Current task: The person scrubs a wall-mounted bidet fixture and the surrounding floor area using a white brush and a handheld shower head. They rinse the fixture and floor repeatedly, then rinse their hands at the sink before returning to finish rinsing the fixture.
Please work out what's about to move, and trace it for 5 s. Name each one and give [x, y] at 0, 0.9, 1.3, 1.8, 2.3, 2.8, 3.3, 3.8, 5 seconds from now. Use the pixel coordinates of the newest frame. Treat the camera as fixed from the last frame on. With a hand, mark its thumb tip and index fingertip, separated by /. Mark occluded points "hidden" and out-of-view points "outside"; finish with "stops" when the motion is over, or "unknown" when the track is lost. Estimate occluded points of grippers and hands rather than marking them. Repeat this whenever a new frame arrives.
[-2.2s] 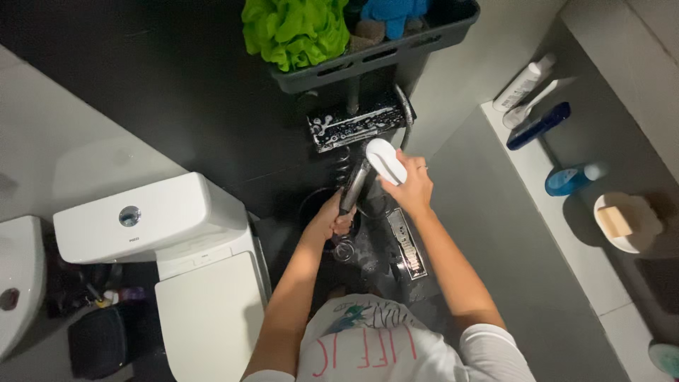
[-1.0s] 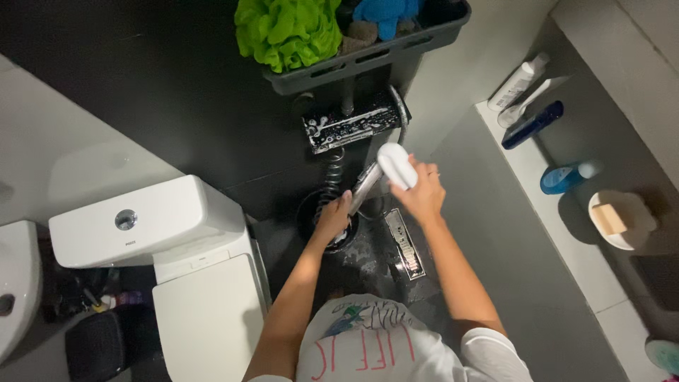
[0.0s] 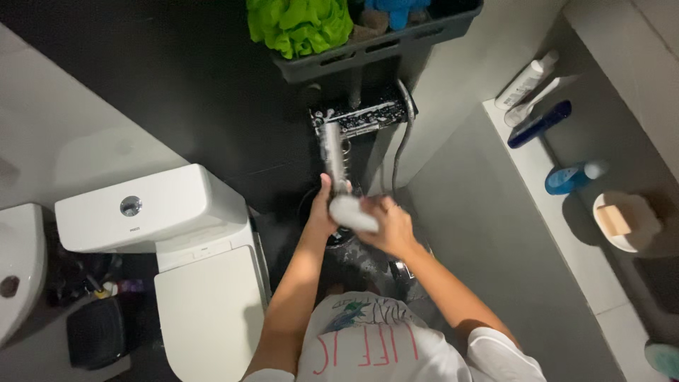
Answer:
white scrub brush: [353, 214] [356, 170] [345, 167] [333, 199] [368, 162] [360, 194] [402, 167] [338, 212] [344, 192]
handheld bidet sprayer with coiled hose: [334, 164] [332, 175] [317, 180] [321, 171] [349, 185] [370, 178] [364, 190] [260, 180] [333, 227]
left hand: [321, 177]/[345, 183] [317, 183]/[343, 201] [324, 195]/[327, 210] [317, 189]/[331, 191] [348, 201]/[332, 187] [353, 203]/[336, 192] [353, 209]/[337, 195] [286, 183]/[295, 193] [323, 213]/[324, 205]
right hand: [362, 230]/[365, 201] [349, 195]/[363, 174] [339, 190]/[351, 171] [341, 215]/[346, 181] [363, 190]/[380, 160] [367, 211]/[376, 178] [390, 185]/[410, 170] [332, 229]/[343, 209] [352, 201]/[341, 193]

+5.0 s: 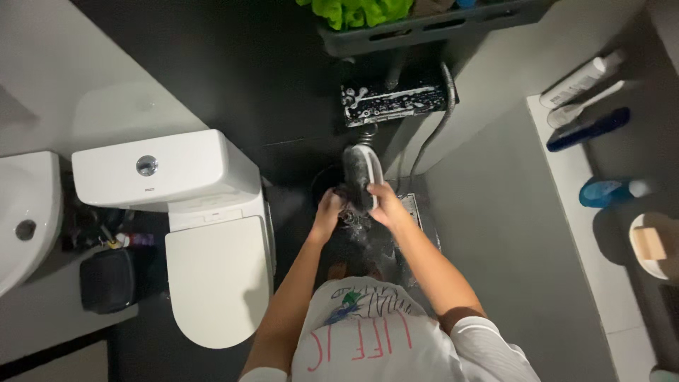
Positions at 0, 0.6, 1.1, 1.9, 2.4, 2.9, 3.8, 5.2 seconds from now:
white scrub brush: [363, 175] [372, 194] [411, 181] [402, 197] [432, 214] [438, 229] [383, 232] [368, 206]
handheld bidet sprayer with coiled hose: [346, 209] [355, 217] [359, 201] [375, 210] [397, 219] [399, 230] [361, 235] [349, 218]
left hand: [338, 194]/[339, 185] [350, 169]/[368, 175] [345, 162]/[351, 169] [376, 164]/[388, 172] [403, 179]/[409, 191] [401, 197]/[408, 208] [361, 196]/[370, 204] [350, 214]/[347, 199]
right hand: [370, 186]/[359, 176] [372, 209]/[382, 181] [399, 199]/[412, 182] [395, 214]/[408, 197] [417, 229]/[444, 208] [421, 247]/[445, 224] [375, 249]/[392, 222] [362, 222]/[381, 197]

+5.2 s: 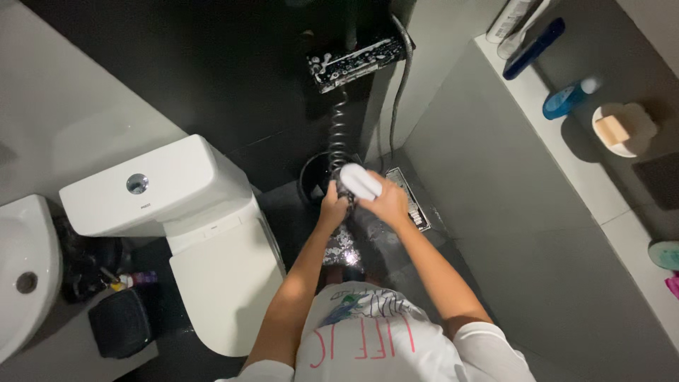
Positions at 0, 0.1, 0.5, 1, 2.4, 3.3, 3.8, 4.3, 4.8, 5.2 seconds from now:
white scrub brush: [360, 181] [371, 169] [365, 171] [355, 183] [370, 152] [347, 153] [361, 137] [372, 116] [350, 119] [349, 118]
handheld bidet sprayer with coiled hose: [346, 202] [347, 198] [339, 204] [337, 202] [343, 193] [337, 185] [353, 172] [354, 166] [350, 165] [350, 162]
left hand: [347, 198]/[340, 184] [344, 201]/[343, 185] [329, 186]/[344, 181] [338, 183]/[336, 161] [339, 179]/[340, 167] [327, 154]/[342, 157] [348, 148]/[351, 145] [356, 154]/[352, 135] [356, 163]/[346, 147] [353, 158]/[346, 147]
right hand: [358, 198]/[369, 170] [362, 189]/[374, 164] [354, 194]/[367, 178] [353, 198]/[363, 176] [356, 173]/[366, 158] [346, 167]/[353, 156] [362, 152]/[371, 136] [367, 136]/[375, 119] [364, 131]/[349, 107] [365, 124]/[351, 100]

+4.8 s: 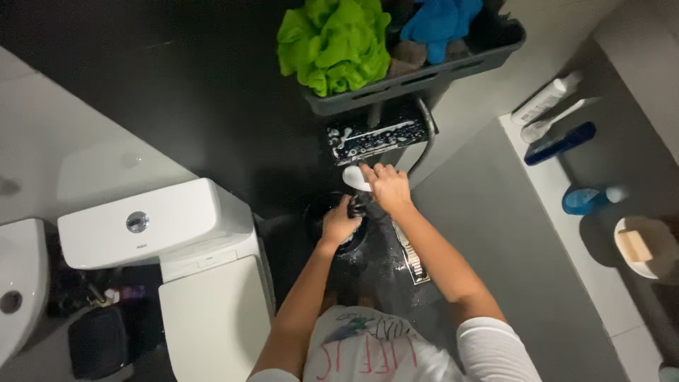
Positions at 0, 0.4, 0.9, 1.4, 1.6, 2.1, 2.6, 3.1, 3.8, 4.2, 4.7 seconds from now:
white scrub brush: [360, 178] [359, 179] [364, 180] [351, 183] [353, 183] [394, 186] [350, 187] [369, 192] [406, 168] [454, 139] [443, 138]
handheld bidet sprayer with coiled hose: [352, 218] [352, 216] [355, 212] [354, 217] [352, 219] [349, 223] [340, 226] [342, 217] [347, 207] [347, 205] [349, 192]
left hand: [358, 218]/[351, 199] [356, 214]/[351, 201] [358, 217]/[353, 200] [357, 218]/[351, 200] [357, 219]/[349, 203] [358, 212]/[349, 195] [353, 209]/[348, 198] [360, 194]/[355, 177] [354, 187]/[351, 171] [359, 187]/[353, 183] [356, 186]/[353, 179]
right hand: [372, 191]/[361, 167] [374, 187]/[363, 163] [380, 187]/[369, 165] [362, 181]/[349, 169] [368, 187]/[355, 170] [397, 202]/[403, 176] [364, 196]/[354, 175] [373, 208]/[375, 180] [390, 186]/[413, 153] [444, 131]/[459, 121] [443, 122]/[438, 126]

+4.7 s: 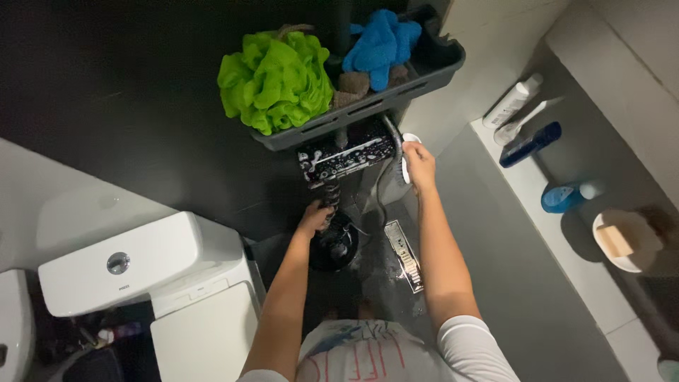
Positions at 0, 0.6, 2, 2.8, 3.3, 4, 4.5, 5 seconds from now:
white scrub brush: [406, 157] [396, 192] [333, 207] [331, 205] [332, 208] [324, 192] [325, 196] [326, 199]
left hand: [334, 208]/[331, 201] [333, 207]/[326, 201] [318, 188]/[307, 177] [315, 181]/[322, 177] [331, 189]/[304, 180] [316, 195]/[315, 184] [321, 188]/[325, 183] [330, 195]/[323, 188]
right hand: [404, 142]/[401, 145] [384, 175]/[389, 168] [324, 201]/[326, 186] [326, 191]/[324, 187] [325, 185]/[321, 185] [324, 187]/[320, 182] [320, 192]/[313, 192] [327, 192]/[322, 186]

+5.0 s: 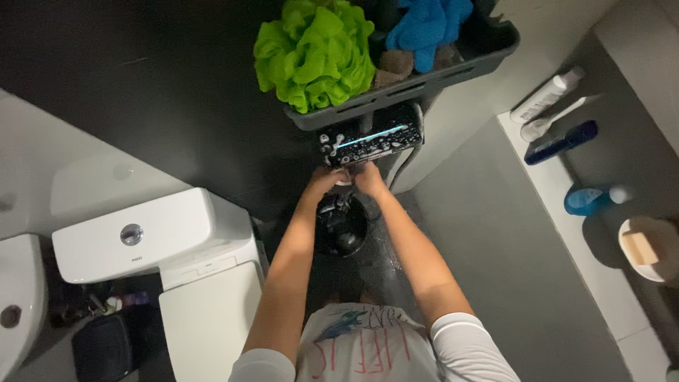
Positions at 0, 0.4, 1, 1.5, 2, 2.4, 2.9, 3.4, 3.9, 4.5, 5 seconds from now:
left hand: [350, 175]/[343, 167] [349, 165]/[332, 150] [341, 153]/[335, 145] [342, 149]/[344, 148] [339, 158]/[339, 148] [342, 168]/[345, 165] [329, 163]/[327, 162] [339, 168]/[323, 165] [340, 168]/[346, 152] [351, 175]/[344, 161] [319, 161]/[325, 161]
right hand: [348, 171]/[343, 165] [343, 165]/[348, 163] [345, 173]/[353, 163] [347, 172]/[350, 160] [353, 168]/[357, 153] [360, 170]/[361, 157] [357, 180]/[357, 162] [358, 173]/[364, 171] [355, 194]/[362, 184] [348, 192]/[358, 169] [342, 181]/[351, 165]

